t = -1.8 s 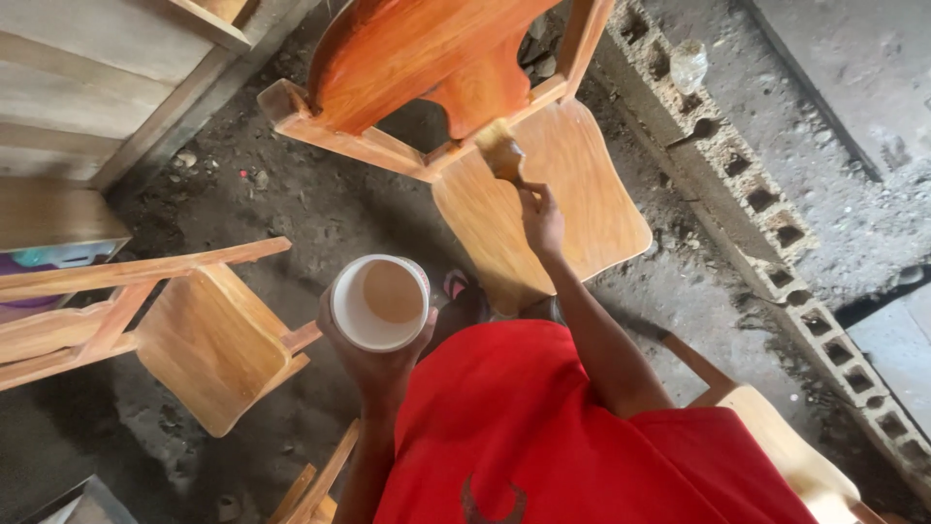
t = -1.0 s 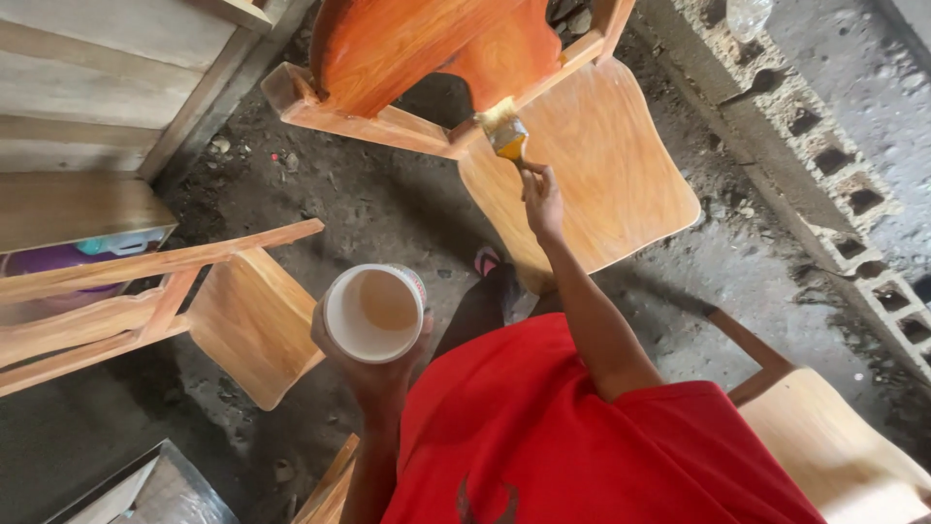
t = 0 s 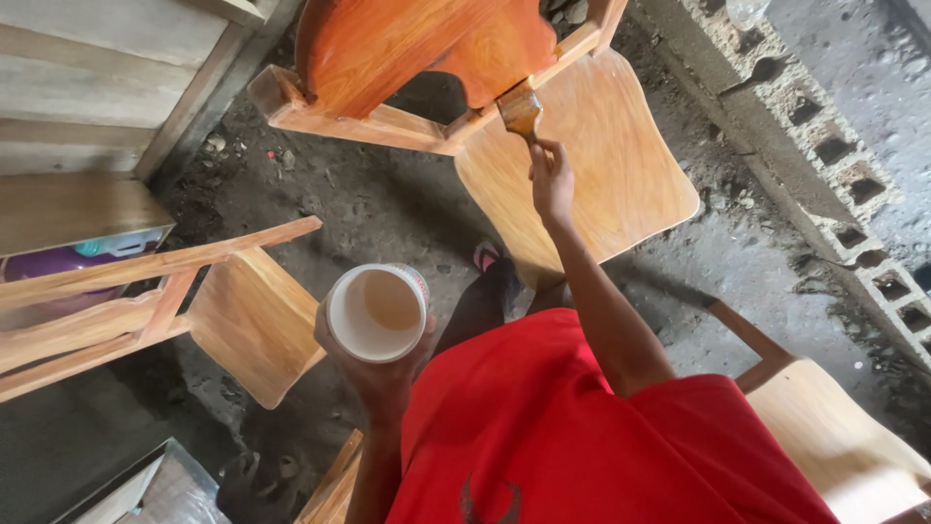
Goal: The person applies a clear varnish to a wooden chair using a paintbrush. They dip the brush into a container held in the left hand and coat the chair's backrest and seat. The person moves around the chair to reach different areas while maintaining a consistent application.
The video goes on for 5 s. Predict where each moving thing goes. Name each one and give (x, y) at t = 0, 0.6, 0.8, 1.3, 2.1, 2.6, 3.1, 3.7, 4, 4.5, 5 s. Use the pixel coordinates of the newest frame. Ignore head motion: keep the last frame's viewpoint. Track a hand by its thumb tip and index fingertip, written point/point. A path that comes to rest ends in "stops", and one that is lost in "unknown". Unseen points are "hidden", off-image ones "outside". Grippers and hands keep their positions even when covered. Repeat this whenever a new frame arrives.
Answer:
white plastic varnish cup: (377, 313) (393, 305) (399, 304) (417, 295) (405, 304) (417, 298) (423, 300) (444, 289) (468, 273) (470, 271) (458, 278)
yellow-handled paintbrush: (525, 124) (562, 124) (553, 103) (528, 113) (562, 97) (559, 114) (583, 86) (594, 76) (600, 49) (595, 72) (620, 23)
left hand: (424, 321)/(334, 299) (434, 315)/(349, 288) (439, 312)/(354, 290) (456, 308)/(377, 276) (452, 308)/(362, 286) (459, 311)/(374, 285) (479, 310)/(378, 288) (499, 301)/(399, 275) (519, 288)/(421, 255) (512, 284)/(428, 254) (513, 295)/(410, 262)
right hand: (537, 149)/(536, 144) (572, 144)/(570, 138) (564, 125)/(562, 122) (551, 152)/(546, 130) (579, 118)/(577, 112) (580, 132)/(576, 126) (605, 97)/(604, 93) (622, 85)/(615, 83) (649, 64)/(625, 55) (626, 90)/(618, 80) (615, 74)/(627, 54)

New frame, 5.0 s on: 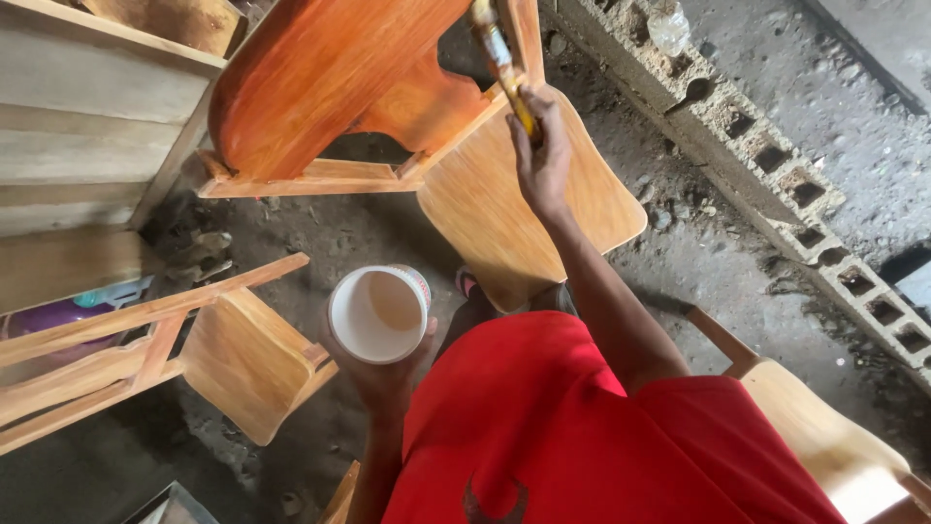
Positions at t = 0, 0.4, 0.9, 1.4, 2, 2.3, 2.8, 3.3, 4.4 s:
white plastic varnish cup: (378, 313) (371, 318) (371, 321) (353, 333) (338, 339) (336, 343) (332, 343) (323, 337) (294, 350)
yellow-handled paintbrush: (508, 79) (543, 61) (494, 111) (463, 118) (413, 140) (328, 227) (541, 58) (313, 223) (146, 179)
left hand: (433, 325)/(332, 303) (423, 329)/(322, 309) (412, 335)/(328, 313) (399, 342)/(310, 324) (387, 352)/(292, 334) (389, 353)/(292, 334) (383, 354)/(291, 332) (381, 349)/(286, 324) (346, 360)/(249, 340)
right hand: (512, 120)/(519, 104) (548, 99)/(561, 81) (518, 147)/(513, 129) (484, 154)/(481, 149) (428, 197)/(419, 165) (368, 257)/(348, 234) (540, 123)/(541, 94) (356, 264)/(336, 239) (162, 190)/(193, 183)

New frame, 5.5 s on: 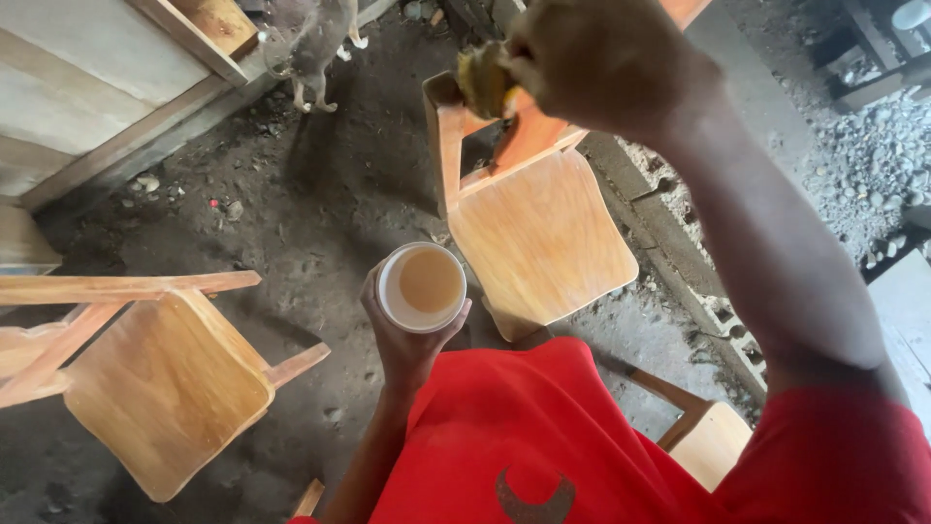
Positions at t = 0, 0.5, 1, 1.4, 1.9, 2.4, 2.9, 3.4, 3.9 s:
white plastic varnish cup: (422, 287) (448, 266) (566, 256) (566, 284) (558, 296) (600, 239) (594, 226) (591, 231) (581, 236)
yellow-handled paintbrush: (502, 73) outside outside outside outside outside outside outside outside
left hand: (467, 308)/(384, 267) (493, 282)/(411, 253) (608, 264)/(525, 254) (608, 288)/(526, 284) (602, 300)/(518, 295) (640, 239)/(559, 234) (638, 230)/(555, 228) (633, 234)/(554, 228) (625, 239)/(545, 235)
right hand: (529, 58)/(557, 84) (906, 19)/outside outside outside unknown

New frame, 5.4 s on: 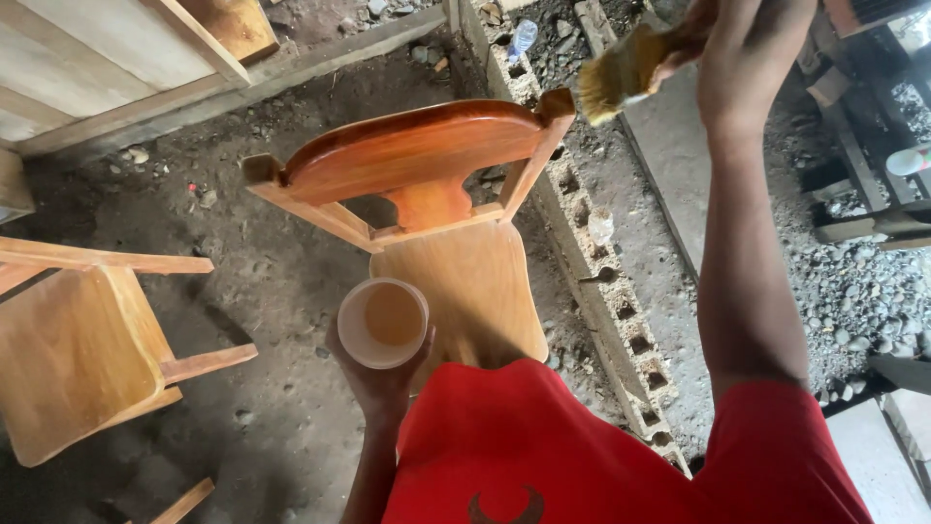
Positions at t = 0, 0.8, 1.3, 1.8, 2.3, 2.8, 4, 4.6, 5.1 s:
white plastic varnish cup: (383, 323) (385, 321) (391, 327) (381, 339) (369, 351) (337, 356) (364, 353) (367, 347) (374, 346)
yellow-handled paintbrush: (658, 52) (636, 113) (624, 103) (608, 89) (453, 148) (289, 329) (340, 351) (351, 349) (357, 350)
left hand: (431, 334)/(344, 313) (434, 336)/(346, 313) (440, 340)/(353, 318) (428, 352)/(341, 328) (416, 362)/(327, 340) (387, 366)/(294, 342) (409, 354)/(335, 330) (405, 357)/(330, 328) (412, 350)/(341, 323)
right hand: outside (736, 81)/(741, 76) unknown

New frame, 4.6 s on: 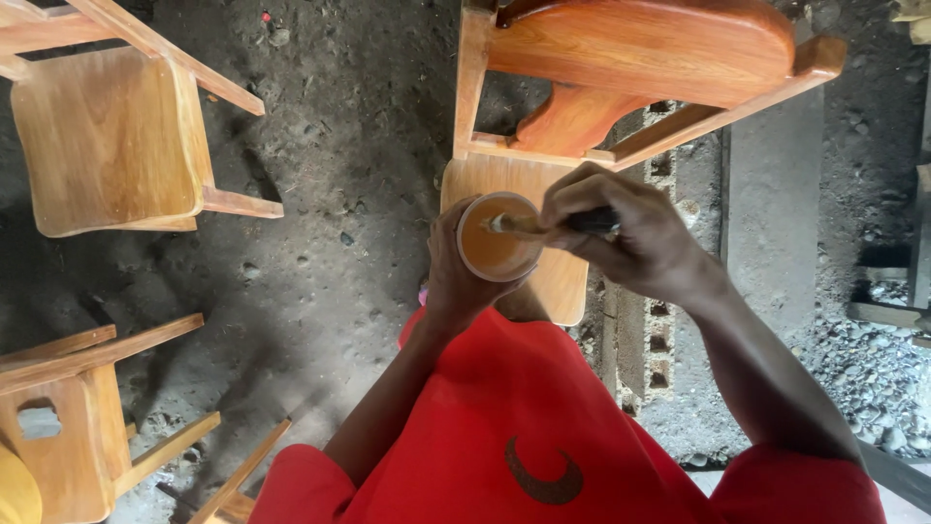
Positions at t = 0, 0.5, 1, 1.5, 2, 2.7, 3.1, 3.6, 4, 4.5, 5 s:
white plastic varnish cup: (499, 237) (514, 238) (509, 238) (522, 243) (508, 230) (513, 225) (508, 225) (485, 232) (480, 234) (498, 231) (511, 231)
yellow-handled paintbrush: (541, 226) (543, 230) (555, 231) (590, 239) (673, 227) (668, 236) (665, 232) (635, 170) (607, 172) (629, 163) (620, 169)
left hand: (530, 262)/(473, 203) (547, 257)/(496, 201) (538, 255)/(487, 202) (551, 265)/(502, 208) (534, 261)/(480, 197) (539, 256)/(486, 192) (537, 258)/(480, 194) (521, 262)/(458, 202) (521, 256)/(450, 204) (534, 251)/(469, 201) (542, 257)/(484, 200)
right hand: (546, 237)/(545, 222) (545, 243)/(548, 230) (562, 239)/(563, 229) (627, 261)/(632, 238) (736, 246)/(740, 207) (727, 252)/(729, 232) (685, 239)/(708, 230) (631, 168)/(635, 164) (605, 173)/(611, 171) (620, 177)/(619, 176) (641, 168)/(647, 169)

